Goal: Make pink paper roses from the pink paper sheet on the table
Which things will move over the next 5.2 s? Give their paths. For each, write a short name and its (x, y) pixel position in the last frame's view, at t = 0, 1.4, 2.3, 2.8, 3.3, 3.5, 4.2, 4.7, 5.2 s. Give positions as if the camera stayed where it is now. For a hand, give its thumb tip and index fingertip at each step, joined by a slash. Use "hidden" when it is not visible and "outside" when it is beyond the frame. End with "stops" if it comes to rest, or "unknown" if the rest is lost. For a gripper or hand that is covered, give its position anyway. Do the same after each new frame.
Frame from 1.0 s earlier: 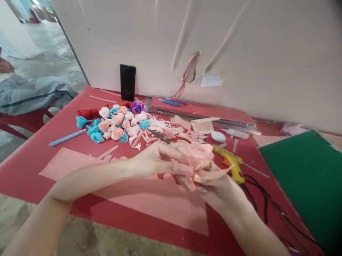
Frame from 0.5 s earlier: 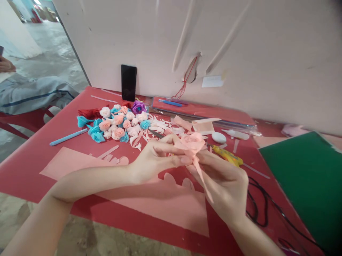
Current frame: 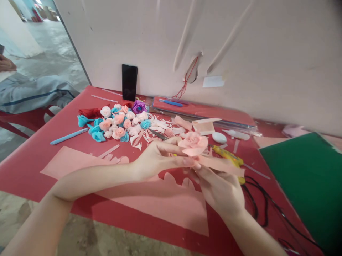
pink paper rose on a wire stem: (193, 145) (197, 150) (201, 152) (202, 161) (200, 153) (208, 156) (198, 149) (203, 151) (197, 146)
left hand: (198, 161)/(199, 166) (198, 161)/(192, 163) (196, 164)/(198, 173) (198, 178)/(198, 178) (194, 166)/(199, 167) (196, 169)/(204, 169) (195, 168)/(198, 168) (195, 161)/(199, 169) (189, 155)/(192, 161)
right hand: (190, 160)/(189, 176) (187, 164)/(176, 168) (191, 165)/(186, 181) (198, 174)/(196, 200) (184, 164)/(179, 171) (192, 169)/(188, 172) (194, 171)/(191, 171) (196, 161)/(200, 166) (183, 165)/(181, 166)

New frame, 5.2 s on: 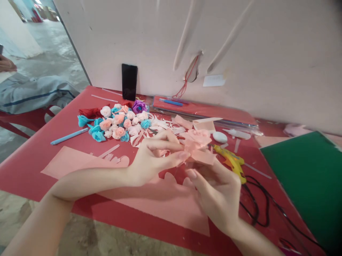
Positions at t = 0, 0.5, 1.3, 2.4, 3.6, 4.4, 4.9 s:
pink paper rose on a wire stem: (198, 145) (201, 148) (195, 148) (205, 154) (196, 151) (196, 154) (201, 155)
left hand: (189, 154)/(192, 161) (193, 161)/(191, 165) (200, 167)/(193, 176) (197, 166)/(200, 176) (200, 165)/(192, 176) (195, 167)/(184, 170) (196, 168)/(189, 179)
right hand: (183, 165)/(182, 165) (180, 164)/(176, 163) (186, 170)/(186, 182) (190, 168)/(186, 183) (184, 170)/(179, 179) (185, 169)/(180, 185) (188, 174)/(182, 186)

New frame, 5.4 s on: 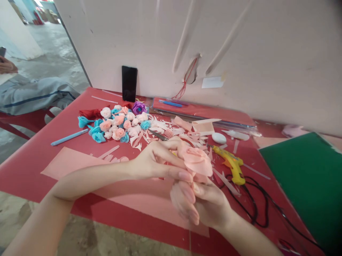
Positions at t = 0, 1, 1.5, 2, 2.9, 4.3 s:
pink paper rose on a wire stem: (197, 161) (200, 154) (200, 153) (201, 151) (200, 148) (184, 126)
left hand: (193, 181)/(190, 185) (195, 166)/(196, 168) (199, 162)/(192, 174) (201, 162)/(199, 168) (194, 158)/(193, 169) (182, 136)/(174, 146)
right hand: (190, 182)/(191, 207) (188, 167)/(184, 188) (187, 167)/(179, 178) (192, 171)/(189, 188) (182, 162)/(178, 178) (233, 160)/(236, 157)

